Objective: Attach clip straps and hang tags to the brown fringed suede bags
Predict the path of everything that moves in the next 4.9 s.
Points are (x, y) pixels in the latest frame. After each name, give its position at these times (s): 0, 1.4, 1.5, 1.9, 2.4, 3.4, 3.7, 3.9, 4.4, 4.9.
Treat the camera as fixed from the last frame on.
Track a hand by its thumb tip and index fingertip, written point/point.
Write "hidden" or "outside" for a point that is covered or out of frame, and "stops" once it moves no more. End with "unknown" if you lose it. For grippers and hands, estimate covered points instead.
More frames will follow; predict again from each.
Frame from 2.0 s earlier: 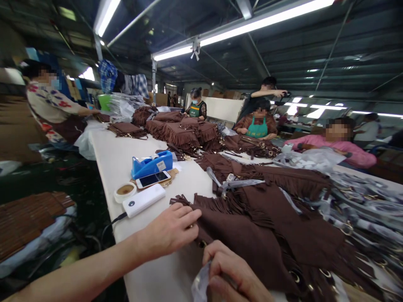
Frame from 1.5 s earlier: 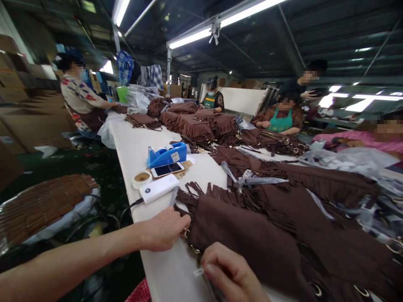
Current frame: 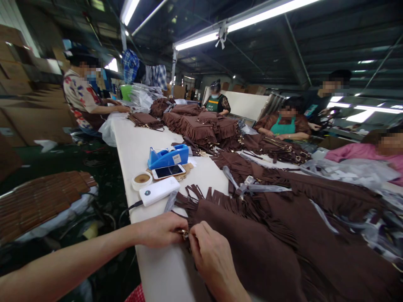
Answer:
brown fringed suede bag: (242, 243) (231, 241) (231, 238) (231, 240) (236, 242) (240, 240) (244, 242) stops
kraft paper hang tag: hidden hidden hidden hidden hidden hidden (211, 286) (210, 281) (210, 275) (207, 239)
left hand: (182, 242)/(184, 245) (169, 241)/(177, 249) (170, 240)/(177, 247) (174, 243)/(180, 247) (179, 241)/(184, 247) (185, 219)/(183, 227) (198, 222)/(194, 230) (196, 227)/(192, 226) (188, 230)/(184, 237) (183, 220)/(179, 227)
right hand: (194, 231)/(192, 242) (184, 248)/(175, 245) (185, 248)/(176, 242) (182, 244)/(171, 237) (192, 233)/(190, 247) (207, 240)/(204, 248) (192, 229)/(186, 236) (195, 227)/(193, 239) (197, 225)/(199, 239) (217, 238)/(209, 220)

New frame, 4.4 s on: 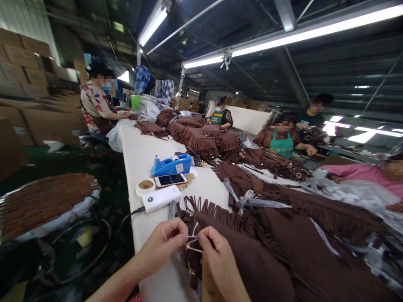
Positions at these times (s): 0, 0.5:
kraft paper hang tag: (209, 284) (207, 247)
left hand: (190, 237)/(185, 243) (186, 226)/(181, 233)
right hand: (198, 233)/(199, 247) (217, 246)/(210, 229)

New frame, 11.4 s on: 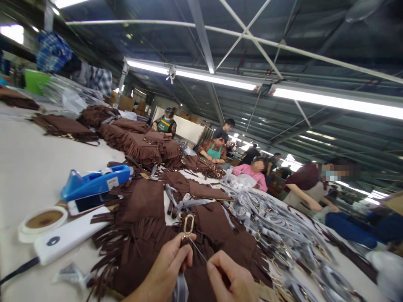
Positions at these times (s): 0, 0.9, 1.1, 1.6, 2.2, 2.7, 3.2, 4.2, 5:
brown fringed suede bag: (161, 264) (161, 264) (161, 264) (161, 264) (161, 264) (161, 264) (180, 274) (181, 270) (170, 269)
coiled plastic-wrapped clip strap: (181, 284) outside outside outside outside outside outside hidden outside
left hand: (192, 243)/(195, 242) (202, 274)/(208, 289) (200, 263)/(205, 272) (201, 263)/(201, 267) (201, 270)/(202, 275) (187, 291)/(194, 288) (148, 257)/(145, 267) (146, 242)/(151, 247) (177, 290)/(189, 287)

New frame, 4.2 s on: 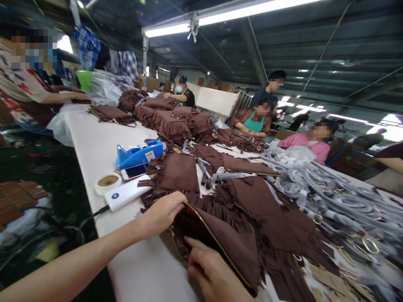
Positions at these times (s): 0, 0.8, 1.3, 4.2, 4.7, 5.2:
brown fringed suede bag: (217, 235) (205, 232) (215, 234) (225, 236) (221, 236) (221, 235)
left hand: (182, 205)/(186, 210) (214, 248)/(227, 249) (237, 259)/(256, 263) unknown
right hand: (197, 272)/(188, 277) (248, 279)/(253, 299) (259, 271)/(260, 284) (266, 272)/(263, 279) (257, 262)/(247, 258) (269, 263)/(253, 243)

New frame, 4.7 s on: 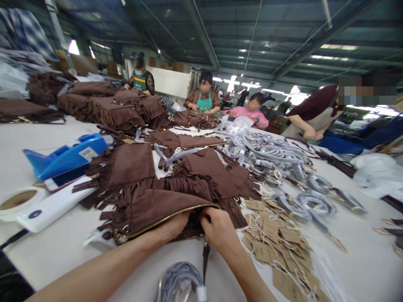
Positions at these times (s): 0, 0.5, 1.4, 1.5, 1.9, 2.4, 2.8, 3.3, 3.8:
brown fringed suede bag: (169, 210) (166, 208) (159, 208) (158, 208) (156, 208) (153, 207) stops
coiled plastic-wrapped clip strap: (181, 284) (188, 261) (183, 254) stops
thin plastic loop fastener: hidden hidden (201, 195) (201, 196) (201, 207) stops
right hand: (205, 217)/(198, 218) (213, 214)/(202, 204) (213, 206)/(206, 203) (209, 209)/(205, 205) (205, 208)/(204, 211) (203, 212)/(200, 217) stops

